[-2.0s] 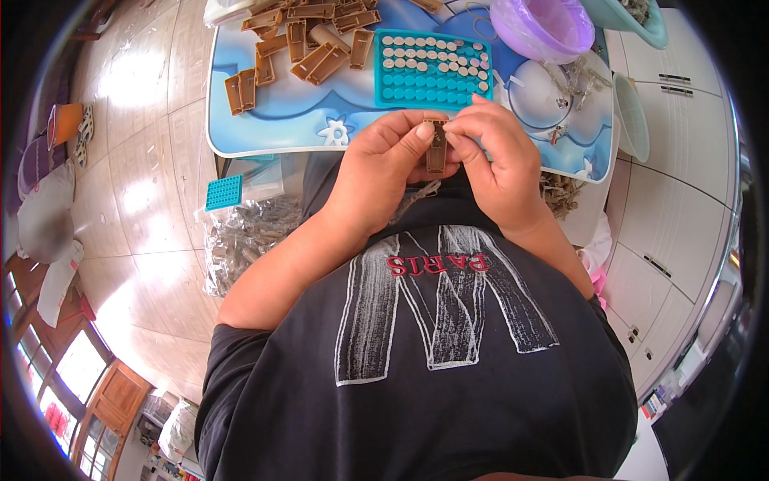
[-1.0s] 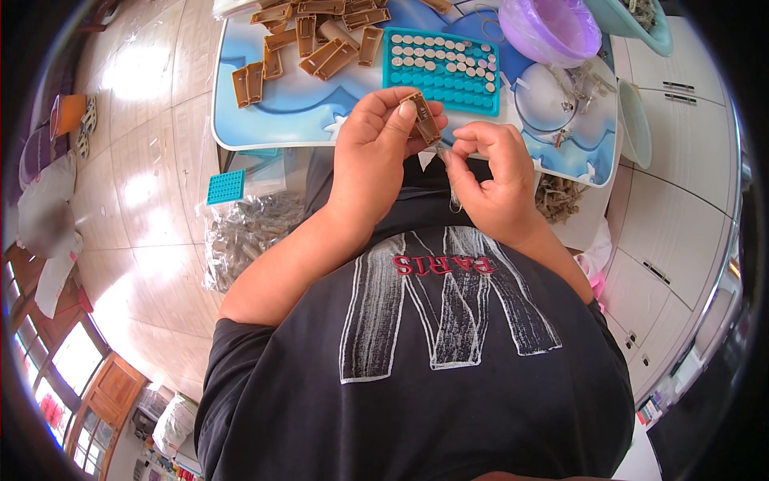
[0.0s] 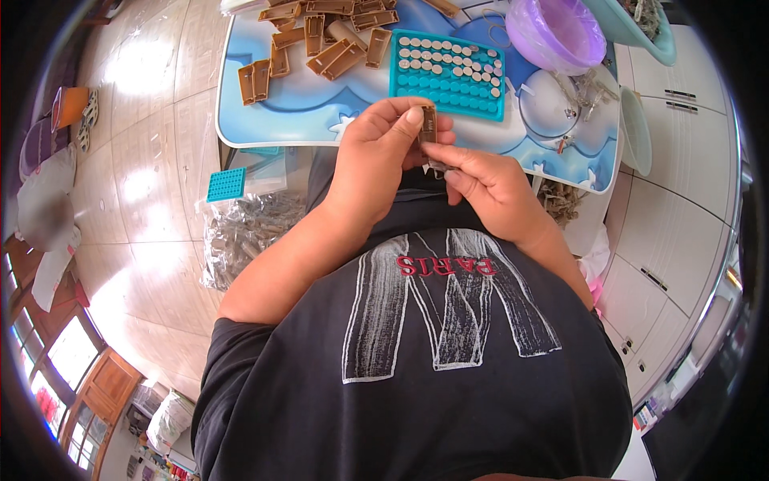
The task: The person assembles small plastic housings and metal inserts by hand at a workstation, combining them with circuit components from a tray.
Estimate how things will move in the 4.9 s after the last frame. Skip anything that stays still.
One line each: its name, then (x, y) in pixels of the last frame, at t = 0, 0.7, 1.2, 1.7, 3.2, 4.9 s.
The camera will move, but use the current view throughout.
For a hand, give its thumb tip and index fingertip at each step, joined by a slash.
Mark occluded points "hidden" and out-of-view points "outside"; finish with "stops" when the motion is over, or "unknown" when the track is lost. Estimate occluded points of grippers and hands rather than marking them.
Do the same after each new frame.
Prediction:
brown plastic housing half: (428, 127) (433, 135) (430, 135) (427, 143) (409, 112) (404, 114)
bundled wire light string with circuit insert: (440, 170) (413, 192) (425, 190) (428, 194) (421, 158) (418, 159)
silver button cell: hidden hidden hidden hidden (428, 64) (405, 97)
left hand: (413, 107)/(431, 105) (418, 108)/(435, 109) (420, 116)/(432, 115) (422, 122)/(438, 117) (398, 99)/(411, 91) (396, 99)/(411, 91)
right hand: (446, 186)/(428, 148) (429, 201)/(432, 187) (439, 175)/(432, 152) (442, 129)/(443, 118) (440, 75)/(440, 62) (410, 99)/(421, 91)

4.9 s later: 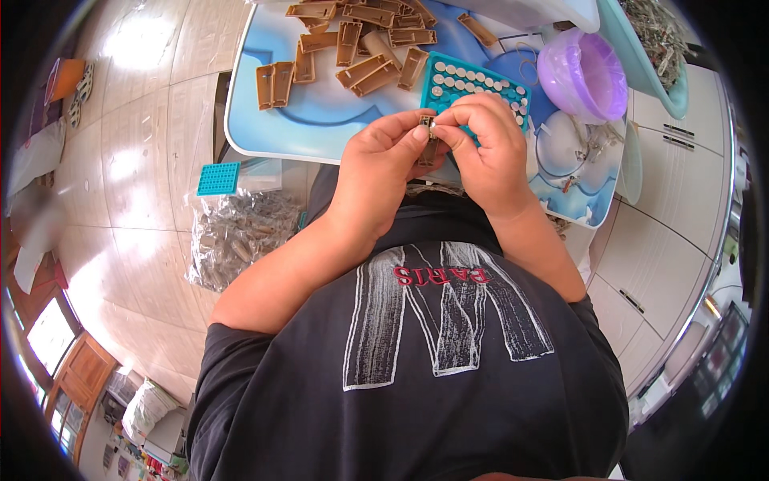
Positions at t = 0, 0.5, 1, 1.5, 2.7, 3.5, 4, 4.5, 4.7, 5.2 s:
brown plastic housing half: (428, 142) (418, 144) (417, 141) (419, 141) (444, 157) (456, 162) (483, 180) (457, 185) (452, 178) (453, 170)
bundled wire light string with circuit insert: (435, 188) (434, 200) (434, 198) (439, 195) (438, 210) (452, 203) (457, 230) (447, 244) (452, 228) (447, 216)
brown slotted housing cover: (412, 69) (412, 69) (412, 69) (442, 92) (453, 156) (462, 159) (484, 175) (460, 184) (456, 178) (456, 170)
left hand: (422, 125)/(435, 117) (416, 122)/(429, 123) (413, 120)/(429, 122) (413, 114)/(432, 117) (427, 128)/(459, 127) (461, 178)/(456, 117) (465, 181)/(465, 165) (462, 162)/(473, 176) (457, 156)/(475, 158) (455, 147)/(471, 149)
right hand: (437, 128)/(450, 122) (424, 92)/(441, 50) (426, 71)/(432, 21) (428, 109)/(447, 71) (450, 187)/(473, 131) (466, 179)/(479, 131) (504, 185)/(502, 163) (484, 185)/(489, 155) (518, 172)/(546, 138) (497, 208)/(528, 177)

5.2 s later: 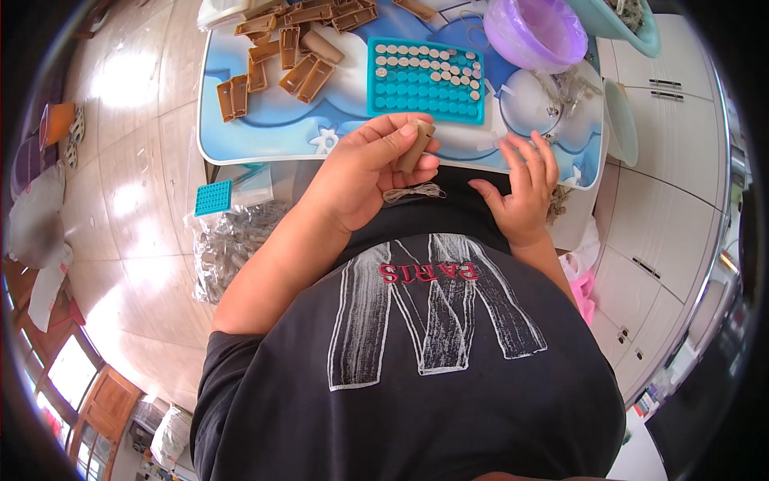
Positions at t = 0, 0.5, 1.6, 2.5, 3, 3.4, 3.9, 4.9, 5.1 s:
brown plastic housing half: (412, 146) (409, 144) (411, 146) (418, 145) (420, 150) (504, 186) hidden hidden hidden
bundled wire light string with circuit insert: (415, 192) (417, 193) (417, 185) (421, 183) (421, 191) (474, 210) hidden hidden hidden
brown slotted housing cover: (416, 146) (413, 144) (414, 146) (421, 145) (422, 150) (504, 183) hidden hidden hidden
bundled wire light string with circuit insert: hidden hidden (549, 92) (549, 92) (549, 92) (549, 92) (549, 92) (514, 162) (457, 200)
small clear plastic pull tab: hidden (512, 169) (434, 134) (434, 135) hidden hidden hidden hidden hidden
left hand: (407, 122)/(429, 123) (399, 120)/(425, 120) (403, 120)/(427, 125) (415, 119)/(438, 132) (418, 119)/(438, 129) (342, 58)/(315, 47) (290, 34)/(270, 25) (442, 129)/(448, 122) (474, 168)/(477, 168)
right hand: (474, 180)/(500, 143) (509, 177)/(514, 166) (446, 138)/(454, 135) (441, 135)/(445, 133) (438, 143)/(444, 130) (516, 197)/(516, 163) (583, 189)/(588, 184) (582, 144)/(565, 136) (495, 161)/(485, 161)

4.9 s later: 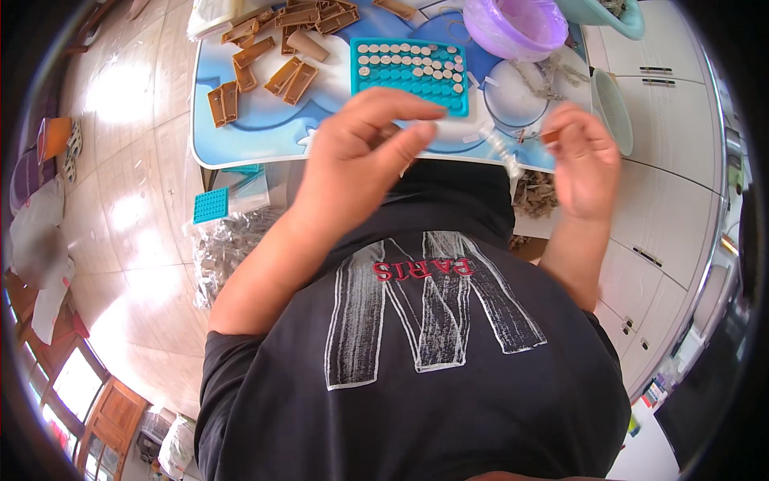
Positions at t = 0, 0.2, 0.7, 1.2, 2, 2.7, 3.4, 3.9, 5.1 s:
brown plastic housing half: hidden hidden hidden (392, 155) (389, 141) (393, 146) (383, 136) (380, 129) (379, 131)
bundled wire light string with circuit insert: (500, 149) (443, 189) (435, 177) (435, 131) (392, 199) (395, 176) (380, 178) (372, 180) (379, 184)
left hand: (427, 121)/(433, 114) (461, 159)/(465, 159) (431, 148)/(440, 169) (426, 147)/(428, 147) (363, 97)/(397, 104) (367, 108)/(412, 109) (369, 110)/(387, 101) (363, 105)/(376, 93) (362, 108)/(376, 100)
right hand: (570, 130)/(553, 123) (482, 151)/(472, 151) (448, 155)/(443, 135) (460, 124)/(464, 116) (408, 143)/(411, 136) (406, 131)/(407, 125) (400, 140)/(412, 126) (389, 169)/(389, 135) (389, 162)/(388, 147)

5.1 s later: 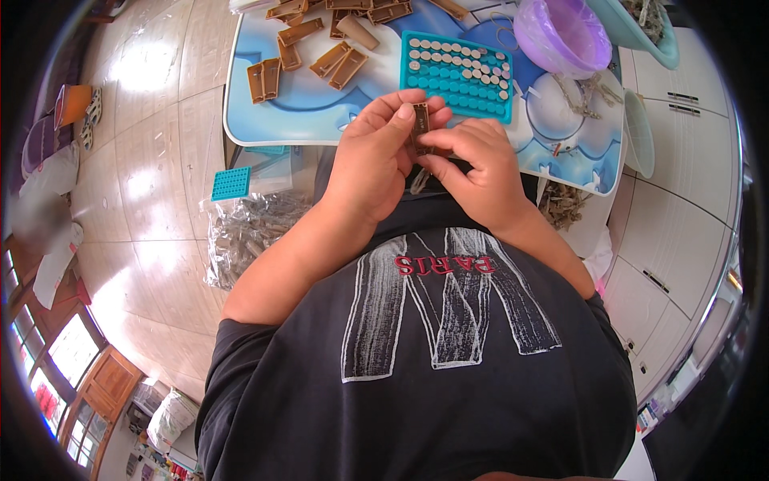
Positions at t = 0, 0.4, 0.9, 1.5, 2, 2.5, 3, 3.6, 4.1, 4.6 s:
brown plastic housing half: (422, 126) (429, 142) (432, 142) (427, 127) (428, 126) (428, 124) (428, 124) (425, 124) (425, 128) (393, 128)
bundled wire light string with circuit insert: (421, 180) (415, 174) (410, 182) (412, 169) (420, 164) stops
silver button cell: hidden hidden hidden (474, 71) (475, 71) (445, 100) (431, 107) hidden hidden hidden
silver button cell: hidden hidden hidden hidden hidden hidden (435, 59) (429, 95) (425, 109) hidden
left hand: (407, 102)/(421, 96) (419, 111)/(431, 109) (430, 120)/(441, 116) (421, 109)/(433, 106) (423, 109)/(433, 102) (422, 107)/(433, 102) (421, 106)/(432, 101) (416, 104)/(433, 100) (417, 107)/(427, 103) (389, 105)/(402, 106)
right hand: (429, 159)/(430, 144) (444, 134)/(449, 120) (465, 109)/(468, 105) (450, 113)/(462, 107) (478, 84)/(482, 73) (453, 107)/(464, 102) (447, 79)/(443, 67) (439, 99)/(447, 92) (436, 111)/(441, 106) (392, 80)/(397, 51)

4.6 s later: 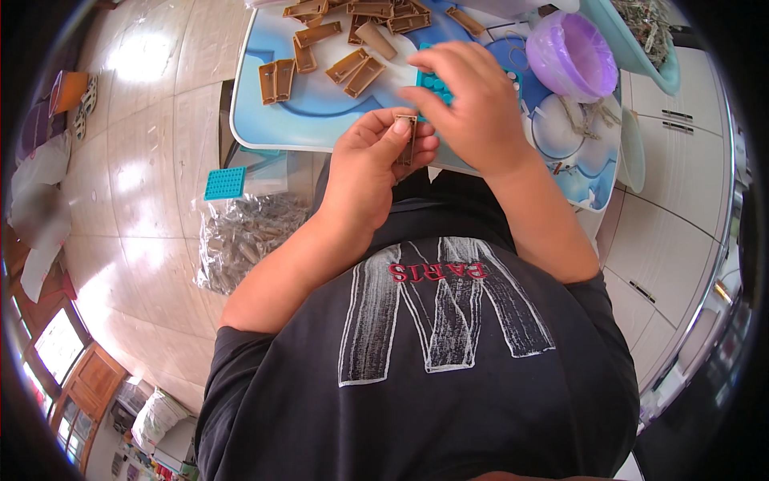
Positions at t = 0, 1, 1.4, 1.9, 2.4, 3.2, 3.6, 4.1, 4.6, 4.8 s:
brown plastic housing half: (406, 139) (428, 147) (435, 151) (437, 151) (451, 152) (490, 156) (457, 160) (451, 154) (457, 152) (460, 158)
bundled wire light string with circuit insert: (428, 182) (422, 189) (427, 193) hidden hidden hidden (455, 210) stops
brown slotted housing cover: (364, 77) (451, 140) (452, 149) (443, 150) (456, 148) (492, 153) (458, 161) (453, 155) (458, 152) (461, 158)
left hand: (404, 116)/(416, 118) (418, 120)/(438, 120) (416, 110)/(454, 123) (415, 112)/(455, 123) (457, 164)/(448, 105) (476, 172)/(468, 157) (451, 138)/(476, 144) (443, 131)/(477, 144) (447, 134)/(478, 142) (451, 136)/(475, 140)
right hand: (410, 92)/(419, 64) (453, 164)/(461, 111) (446, 183)/(457, 122) (442, 182)/(448, 123) (458, 167)/(464, 124) (516, 150)/(504, 132) (512, 140)/(542, 108) (512, 169)/(542, 137) (532, 192)/(540, 179) (532, 191)/(539, 183)

